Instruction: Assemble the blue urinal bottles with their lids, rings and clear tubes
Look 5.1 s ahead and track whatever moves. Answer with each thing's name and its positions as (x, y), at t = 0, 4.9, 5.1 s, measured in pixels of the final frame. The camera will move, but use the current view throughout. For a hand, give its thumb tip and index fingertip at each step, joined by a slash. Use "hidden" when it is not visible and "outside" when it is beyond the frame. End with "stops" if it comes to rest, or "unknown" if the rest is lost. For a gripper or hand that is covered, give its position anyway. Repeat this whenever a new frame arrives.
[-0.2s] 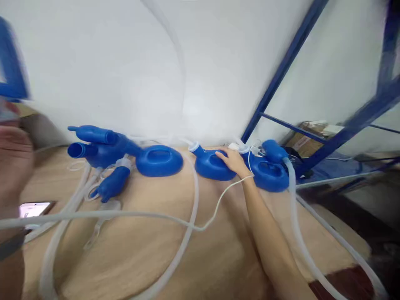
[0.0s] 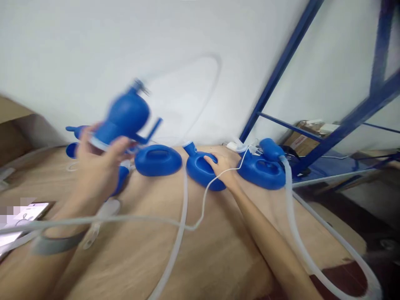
blue urinal bottle: (158, 160) (175, 187) (174, 188)
blue urinal bottle: (207, 170) (209, 153) (209, 153)
blue funnel receiver with handle: (125, 119) (212, 134) (212, 134)
long clear tube: (217, 67) (168, 131) (168, 131)
right hand: (206, 155)/(206, 153) (167, 173)/(174, 172) (167, 173)/(175, 173)

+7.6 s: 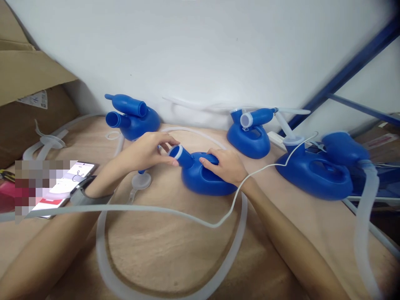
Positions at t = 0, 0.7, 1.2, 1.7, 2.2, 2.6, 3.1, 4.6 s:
blue urinal bottle: (206, 174) (206, 175) (207, 175) (207, 176) (207, 176) (207, 176) (207, 176) (217, 169)
blue funnel receiver with handle: (142, 170) (142, 170) (142, 170) (142, 170) (150, 154) (170, 167) (169, 167) (172, 172)
white plastic ring: (178, 152) (177, 154) (178, 156) (177, 156) (178, 155) (177, 156) (177, 156) (191, 143)
left hand: (184, 163)/(179, 148) (175, 163)/(181, 146) (176, 166)/(181, 149) (159, 151)/(165, 138) (157, 164)/(153, 137) (154, 156)/(159, 147) (146, 150)/(144, 148) (174, 159)/(171, 158)
right hand: (199, 158)/(205, 158) (200, 159)/(206, 159) (200, 159)/(205, 159) (202, 159)/(207, 159) (202, 159)/(207, 159) (203, 159)/(207, 158) (202, 159)/(208, 160) (213, 150)/(219, 150)

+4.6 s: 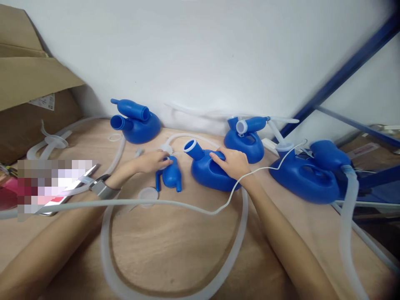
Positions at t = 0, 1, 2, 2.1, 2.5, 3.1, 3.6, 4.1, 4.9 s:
blue urinal bottle: (214, 171) (218, 181) stops
blue funnel receiver with handle: (171, 173) (200, 152) (207, 158) (208, 158) (210, 159) (212, 159) (211, 162) stops
white plastic ring: hidden (179, 152) (182, 150) (182, 150) (184, 151) (185, 154) (185, 157) stops
left hand: (173, 161)/(170, 160) (190, 147)/(180, 144) (192, 153)/(188, 134) (193, 155)/(187, 134) (191, 161)/(192, 139) (189, 169)/(192, 133) (190, 172)/(190, 142) (190, 173)/(189, 144) (190, 174)/(187, 147)
right hand: (211, 153)/(216, 154) (199, 172)/(209, 142) (212, 173)/(213, 144) (213, 173)/(213, 144) (213, 175)/(213, 145) (216, 174)/(215, 145) (216, 177)/(214, 147) (214, 178)/(212, 148) (214, 180)/(214, 149)

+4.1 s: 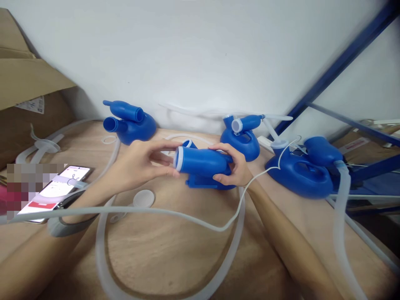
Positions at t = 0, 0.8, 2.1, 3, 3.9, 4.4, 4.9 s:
blue urinal bottle: (212, 182) (212, 182) (212, 182) (212, 182) (212, 182) (212, 182) (211, 169)
blue funnel receiver with handle: (204, 163) (205, 164) (205, 166) (205, 167) (202, 168) (183, 174) (173, 171)
white plastic ring: (179, 159) (180, 161) (180, 163) (181, 163) (176, 165) (158, 168) (162, 160)
left hand: (184, 175)/(183, 144) (184, 176)/(181, 148) (185, 177)/(182, 153) (186, 178)/(183, 151) (176, 176)/(186, 153) (159, 180)/(171, 158) (162, 168)/(168, 154)
right hand: (209, 178)/(207, 148) (210, 180)/(209, 148) (209, 181)/(206, 150) (209, 182)/(205, 150) (206, 182)/(195, 153) (196, 182)/(188, 157) (204, 164)/(205, 149)

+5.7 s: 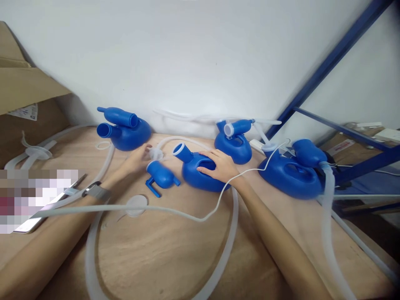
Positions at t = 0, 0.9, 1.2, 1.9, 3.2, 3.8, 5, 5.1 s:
long clear tube with lid: (224, 256) (233, 255) (229, 250) (226, 251) (232, 251) (235, 248) stops
left hand: (156, 159)/(153, 147) (176, 143)/(172, 142) (176, 147)/(179, 144) (174, 147)/(176, 144) (184, 159)/(176, 136) (190, 160)/(179, 137) (188, 159)/(178, 140) (187, 159)/(178, 142)

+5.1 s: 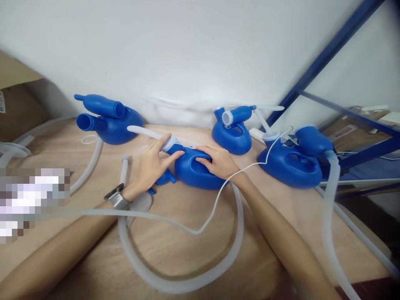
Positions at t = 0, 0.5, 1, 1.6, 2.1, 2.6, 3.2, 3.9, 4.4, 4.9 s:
left hand: (182, 151)/(171, 133) (181, 148)/(173, 134) (179, 148)/(174, 135) (181, 149)/(177, 133) (180, 149)/(182, 135) (182, 145)/(184, 141) (184, 147)/(183, 143) (183, 145)/(182, 143) stops

